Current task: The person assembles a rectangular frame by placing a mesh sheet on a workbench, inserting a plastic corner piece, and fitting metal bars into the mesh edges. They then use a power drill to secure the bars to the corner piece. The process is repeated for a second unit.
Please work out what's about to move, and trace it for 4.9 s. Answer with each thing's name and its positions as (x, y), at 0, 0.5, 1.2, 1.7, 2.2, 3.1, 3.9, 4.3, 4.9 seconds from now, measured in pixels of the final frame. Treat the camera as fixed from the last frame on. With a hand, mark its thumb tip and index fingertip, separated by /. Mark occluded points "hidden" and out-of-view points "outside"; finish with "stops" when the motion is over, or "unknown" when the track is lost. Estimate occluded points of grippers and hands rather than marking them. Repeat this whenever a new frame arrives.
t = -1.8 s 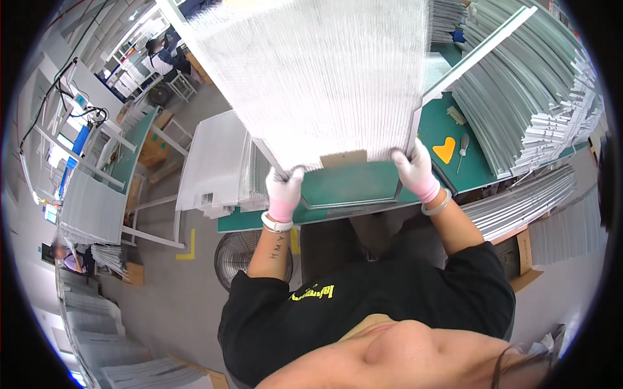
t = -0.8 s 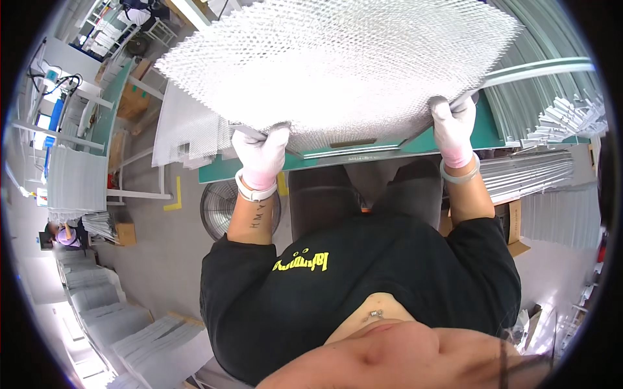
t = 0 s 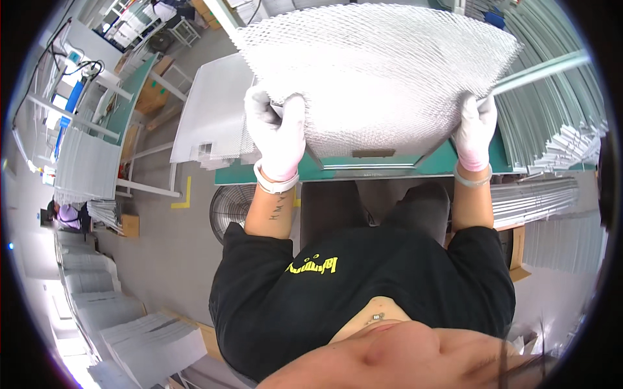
metal-framed mesh filter panel: (375, 88) (370, 96) (373, 101) (373, 109) (377, 118) (371, 125) (383, 128) (380, 121) (376, 203)
left hand: (294, 98)/(275, 76) (302, 125)/(292, 126) (294, 107)/(275, 94) (290, 117)/(265, 83) (280, 138)/(270, 107) (301, 131)/(295, 112) (291, 140)/(293, 128) (284, 120)/(287, 109) (277, 251)/(306, 237)
right hand: (463, 92)/(464, 71) (455, 106)/(458, 96) (449, 112)/(449, 94) (451, 116)/(451, 98) (448, 119)/(447, 103) (435, 130)/(436, 114) (462, 115)/(508, 86) (459, 113)/(452, 72) (434, 262)/(436, 244)

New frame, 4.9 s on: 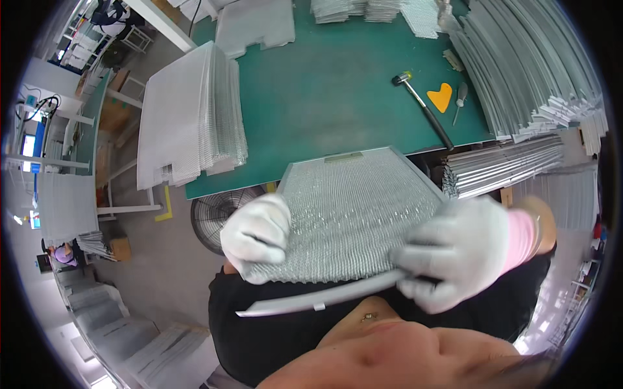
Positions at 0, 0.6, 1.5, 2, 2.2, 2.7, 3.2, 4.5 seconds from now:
metal-framed mesh filter panel: (350, 214) (334, 199) (309, 129) (307, 124) (303, 124) (328, 104) (322, 72) (334, 64)
black-handled mallet: (423, 107) (423, 107) (423, 107) (423, 107) (423, 107) (423, 107) (431, 101) (493, 77)
left hand: (256, 278)/(282, 257) (267, 247)/(276, 219) (252, 107)/(187, 105) (243, 101)/(209, 86) (233, 108)/(210, 91) (225, 93)/(207, 77) (411, 85)/(439, 80) (432, 68)/(420, 19)
right hand: (420, 268)/(421, 252) (411, 216)/(391, 207) (347, 87)/(285, 86) (355, 75)/(285, 66) (349, 81)/(280, 71) (468, 36)/(456, 13) (440, 124)/(440, 114) (512, 126)/(511, 90)

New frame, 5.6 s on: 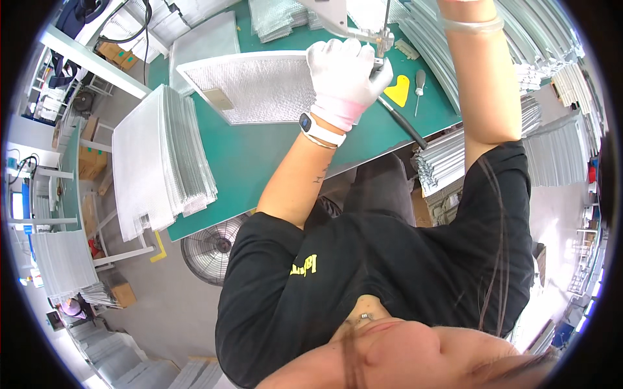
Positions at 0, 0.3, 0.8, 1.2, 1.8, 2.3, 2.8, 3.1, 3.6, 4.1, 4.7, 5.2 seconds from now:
metal-framed mesh filter panel: (268, 88) (268, 86) (260, 83) (237, 94) (260, 102) (284, 159) (310, 156) (351, 204) (350, 208) (348, 206) (279, 191) (369, 202)
orange power drill with screw feeder: (355, 15) (341, 11) (319, 12) (376, 45) outside (338, 21) (356, 30) (335, 70) (329, 88) (326, 84) (390, 121) (356, 78)
left hand: (381, 62)/(370, 61) (379, 61)/(372, 63) (385, 75)/(377, 69) (371, 78)/(366, 58) (377, 104)/(365, 104) (292, 214)/(289, 205) (273, 118)/(264, 119) (339, 198)/(331, 189) (320, 203)/(329, 182) (321, 201)/(329, 181) (341, 197)/(338, 176) (342, 196)/(339, 175)

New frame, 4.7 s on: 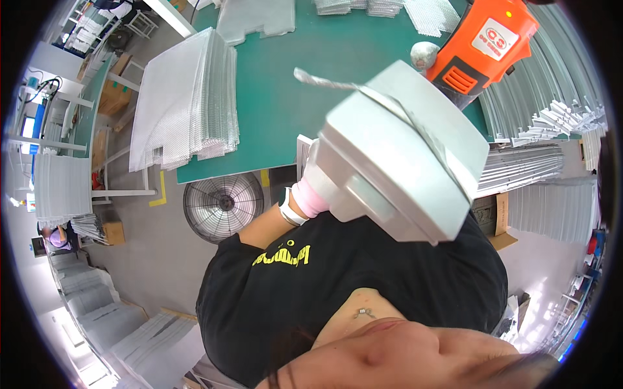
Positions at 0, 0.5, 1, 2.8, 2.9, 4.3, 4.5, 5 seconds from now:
metal-framed mesh filter panel: (304, 156) (390, 189) (379, 172) hidden hidden hidden hidden hidden
orange power drill with screw feeder: (428, 117) (404, 69) outside outside stops
left hand: (364, 177)/(366, 156) (365, 176)/(368, 154) (380, 147)/(380, 122) (323, 129)/(310, 105) (315, 123)/(300, 98) (314, 115)/(300, 90) stops
right hand: (457, 115)/(401, 43) (433, 53)/(385, 17) unknown

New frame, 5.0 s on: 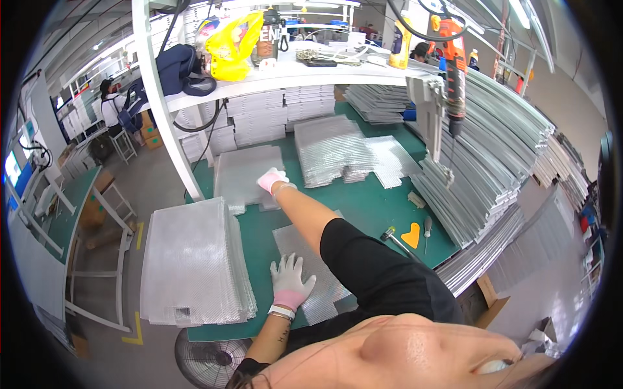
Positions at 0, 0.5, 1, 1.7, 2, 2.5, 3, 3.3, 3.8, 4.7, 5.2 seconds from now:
notched mesh sheet: (247, 175) (247, 175) (247, 175) (247, 175) (246, 176) (240, 146) (251, 160) (298, 256) (317, 263) stops
left hand: (311, 277)/(297, 258) (307, 276)/(296, 259) (305, 274)/(296, 261) (308, 273)/(300, 259) (307, 272)/(299, 260) (307, 272)/(299, 262) (296, 266)/(282, 251) (263, 302)/(258, 279) (311, 307)/(288, 295) (307, 307)/(289, 289) (308, 303)/(287, 285)
right hand: (261, 183)/(269, 176) (260, 201)/(267, 190) (258, 183)/(264, 171) (251, 196)/(257, 189) (263, 191)/(269, 183) (251, 143)/(251, 124) (292, 154)/(289, 133) (354, 259)/(349, 236) (369, 271)/(365, 252) (365, 265)/(361, 255) (355, 155)/(362, 144)

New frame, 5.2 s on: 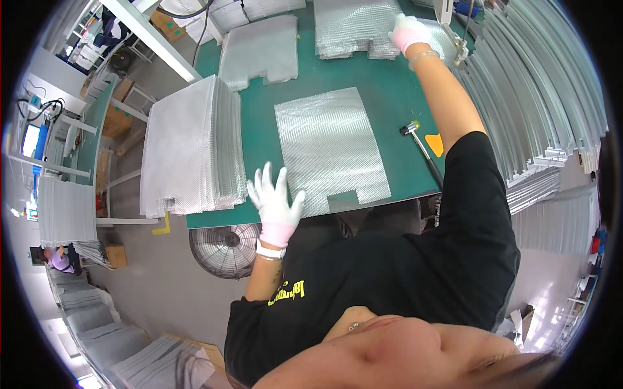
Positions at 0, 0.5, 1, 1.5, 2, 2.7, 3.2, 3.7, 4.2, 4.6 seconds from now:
notched coarse mesh sheet: (355, 21) (355, 21) (355, 21) (355, 21) (350, 16) (371, 6) (373, 15) (333, 161) stops
left hand: (304, 193)/(284, 170) (303, 198)/(285, 174) (304, 204)/(286, 179) (305, 202)/(290, 178) (332, 47)/(317, 36) (336, 6)/(333, 0) (315, 49)/(309, 36) (307, 187)/(275, 165) (308, 189)/(279, 168) (308, 192)/(279, 170)
right hand: (390, 30)/(401, 19) (400, 33)/(406, 32) (378, 36)/(390, 36) (386, 33)/(402, 26) (383, 40)/(391, 38) (403, 25)/(414, 21) (421, 39)/(421, 13) (376, 166)/(380, 140) (371, 173)/(375, 150) (371, 176)/(375, 152)

